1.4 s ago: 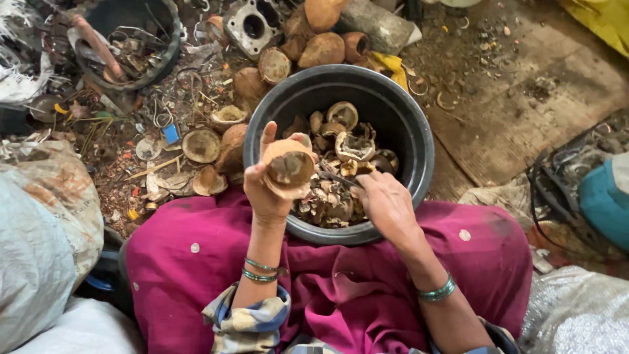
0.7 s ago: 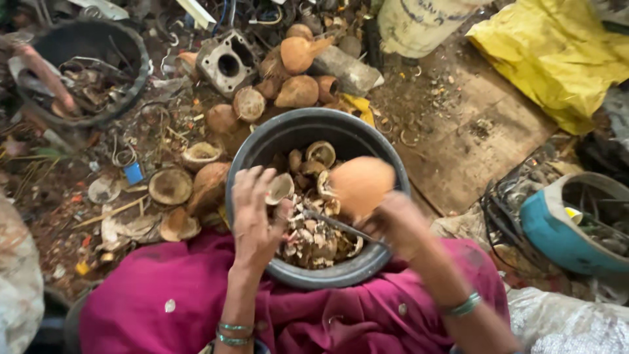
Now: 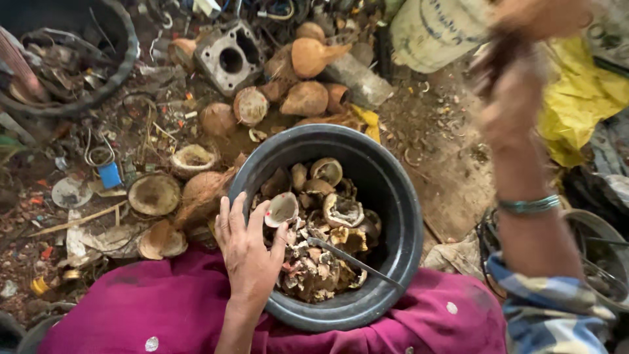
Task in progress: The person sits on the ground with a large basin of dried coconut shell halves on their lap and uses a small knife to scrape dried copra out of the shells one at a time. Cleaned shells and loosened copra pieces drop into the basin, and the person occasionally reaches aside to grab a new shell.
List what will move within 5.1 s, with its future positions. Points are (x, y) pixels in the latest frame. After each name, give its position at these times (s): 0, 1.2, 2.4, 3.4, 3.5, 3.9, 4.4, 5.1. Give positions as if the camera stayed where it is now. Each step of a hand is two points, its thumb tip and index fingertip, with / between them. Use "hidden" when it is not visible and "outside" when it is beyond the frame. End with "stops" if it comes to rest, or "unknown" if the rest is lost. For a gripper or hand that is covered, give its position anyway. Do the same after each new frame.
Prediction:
brown coconut shell half: (541, 16) (377, 105) (377, 105) (377, 105) (377, 105) (373, 103) (371, 98) (386, 147)
small metal knife: (354, 262) (354, 262) (383, 261) (371, 261) stops
left hand: (285, 226)/(264, 203) (300, 245)/(283, 222) outside (193, 241)/(165, 227) (193, 239)/(167, 225) (200, 238)/(176, 226) (202, 232)/(178, 220) (176, 274)/(171, 260)
right hand: (520, 39)/(498, 37) (409, 123)/(407, 133) (392, 260)/(378, 247) (393, 137)/(380, 124) (380, 135)/(363, 122) (364, 132)/(360, 119) (352, 119)/(353, 97) (414, 227)/(418, 206)

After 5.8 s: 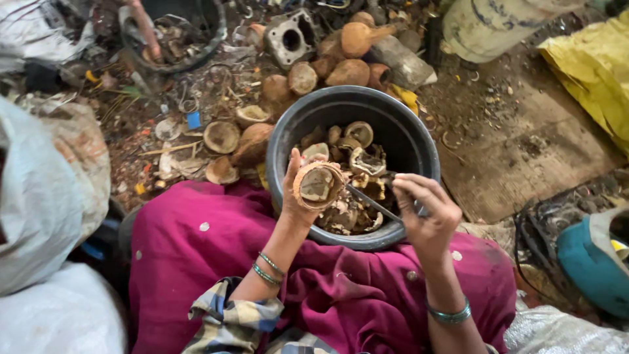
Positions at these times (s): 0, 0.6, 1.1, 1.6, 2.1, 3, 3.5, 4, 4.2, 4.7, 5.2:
brown coconut shell half: (318, 185) (333, 199) (312, 178) (300, 178) (307, 161) (315, 172) (316, 179) (311, 194) (311, 194) (316, 192) (322, 202)
small metal knife: (374, 204) (364, 199) (356, 196) (361, 205) (363, 185) (343, 177) (337, 177) (333, 192) (334, 190) (334, 196) (335, 202)
left hand: (291, 153)/(320, 160) (318, 161)/(340, 174) (290, 150)/(327, 156) (283, 155)/(297, 154) (287, 153)/(306, 144) (299, 153)/(316, 149) (307, 158)/(319, 152) (304, 166)/(315, 168) (307, 167)/(317, 169) (315, 166)/(320, 166) (320, 170)/(324, 176)
right hand: (393, 188)/(395, 180) (360, 190)/(367, 176) (364, 197)/(370, 185) (376, 207)/(369, 197) (383, 198)/(386, 175) (371, 201)/(365, 172) (359, 198)/(359, 175) (355, 211)/(353, 184) (359, 211)/(356, 184) (353, 205)/(352, 194) (349, 203)/(350, 205)

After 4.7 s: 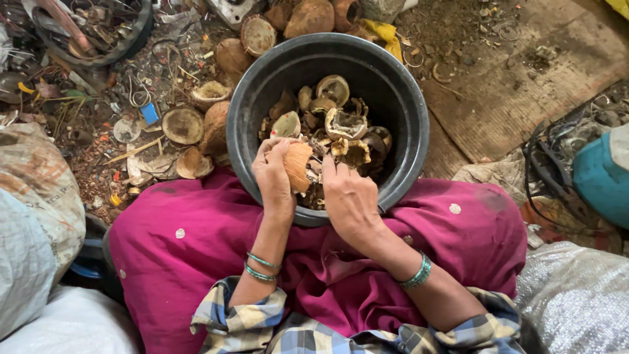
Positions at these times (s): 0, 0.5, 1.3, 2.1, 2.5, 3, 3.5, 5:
brown coconut shell half: (296, 165) (304, 175) (297, 173) (283, 176) (290, 181) (280, 169) (286, 184) (283, 151)
small metal knife: (319, 165) (321, 171) (320, 169) hidden hidden (300, 199) hidden (307, 180)
left hand: (282, 141)/(288, 141) (287, 145)/(294, 152) (279, 139)/(287, 148) (253, 137)/(280, 146) (268, 137)/(291, 155) (238, 135)/(274, 145) (262, 133)/(292, 159) (228, 127)/(270, 128)
right hand: (334, 177)/(331, 165) (329, 176)/(331, 178) (326, 175)/(327, 179) (341, 206)/(326, 197) (330, 222)/(320, 204) (322, 214)/(317, 207) (321, 220)/(318, 213) (328, 190)/(318, 182)

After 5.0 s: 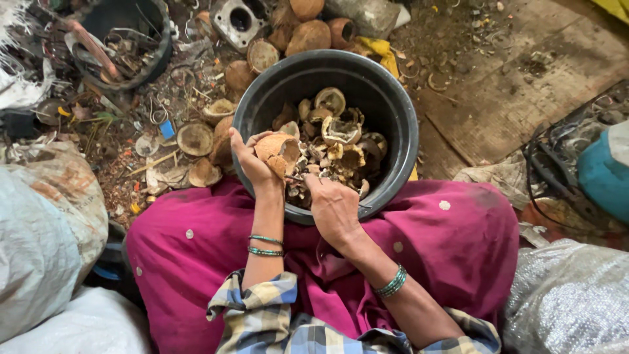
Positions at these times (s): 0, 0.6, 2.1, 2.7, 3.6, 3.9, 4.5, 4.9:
brown coconut shell half: (278, 154) (287, 159) (261, 167) (261, 166) (275, 177) (268, 167) (267, 176) (269, 167)
small metal knife: (298, 179) (303, 178) (262, 191) (286, 191) (269, 191) (263, 191) (273, 198) (280, 196)
left hand: (227, 134)/(266, 134) (250, 129)/(283, 136) (223, 142)/(251, 146) (218, 138)/(261, 141) (241, 137)/(280, 154) (222, 141)/(267, 142) (235, 143)/(267, 152) (221, 144)/(268, 147)
right hand: (318, 188)/(308, 181) (318, 191)/(308, 184) (281, 198)/(283, 198) (300, 198)/(300, 199) (290, 207)/(293, 204) (282, 203)/(284, 203) (290, 211)/(292, 209) (283, 201)/(285, 201)

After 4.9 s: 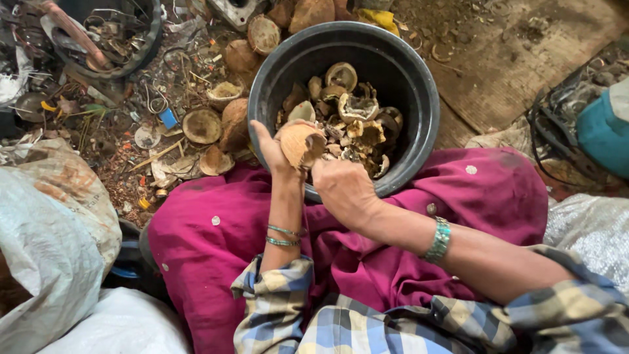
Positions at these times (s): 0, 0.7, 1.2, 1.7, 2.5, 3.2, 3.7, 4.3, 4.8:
brown coconut shell half: (301, 144) (300, 147) (312, 149) (298, 140) (298, 139) (294, 140) (298, 139) (303, 142) (309, 145)
small metal knife: (327, 168) (337, 164) hidden hidden (339, 151) (344, 138) (334, 132) stops
left hand: (250, 123)/(300, 123) (260, 123)/(301, 117) (262, 120)/(312, 125) (242, 127)/(294, 117) (248, 120)/(291, 111) (249, 122)/(289, 116) (247, 122)/(288, 117) (266, 116)/(292, 118) (279, 110)/(304, 120)
right hand: (327, 174)/(329, 174) (355, 172)/(354, 172) (330, 174)/(330, 175) (326, 172)/(326, 173) (355, 160)/(356, 161) (360, 144)/(360, 145) (364, 151)/(347, 130) (357, 157)/(350, 133) (356, 155)/(348, 134)

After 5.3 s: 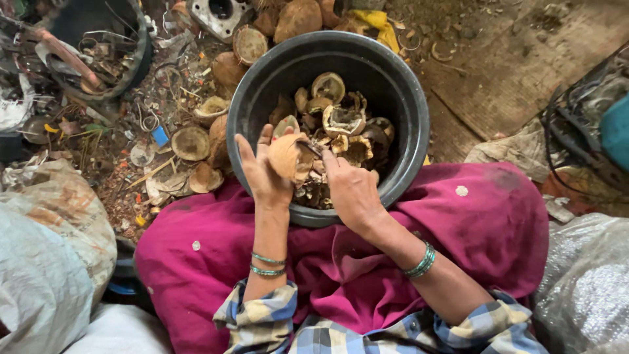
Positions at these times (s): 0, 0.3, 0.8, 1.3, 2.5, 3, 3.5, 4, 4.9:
brown coconut shell half: (291, 156) (305, 146) (283, 143) (297, 150) (294, 152) (301, 162) (285, 145) (278, 165) (275, 169)
small metal knife: (314, 148) (330, 151) (321, 147) (324, 145) (326, 145) (323, 159) (363, 136) (323, 170) (311, 180)
left hand: (237, 137)/(269, 125) (336, 156)/(285, 115) (268, 151)/(262, 123) (313, 162)/(284, 127) (305, 170)/(282, 129) (310, 180)/(299, 136) (309, 157)/(273, 126) (226, 148)/(275, 135) (226, 151)/(280, 146)
right hand: (338, 173)/(329, 149) (340, 169)/(336, 148) (346, 173)/(335, 147) (343, 175)/(341, 147) (356, 170)/(344, 145) (348, 174)/(338, 163) (386, 145)/(375, 138) (343, 180)/(336, 169) (328, 205)/(304, 189)

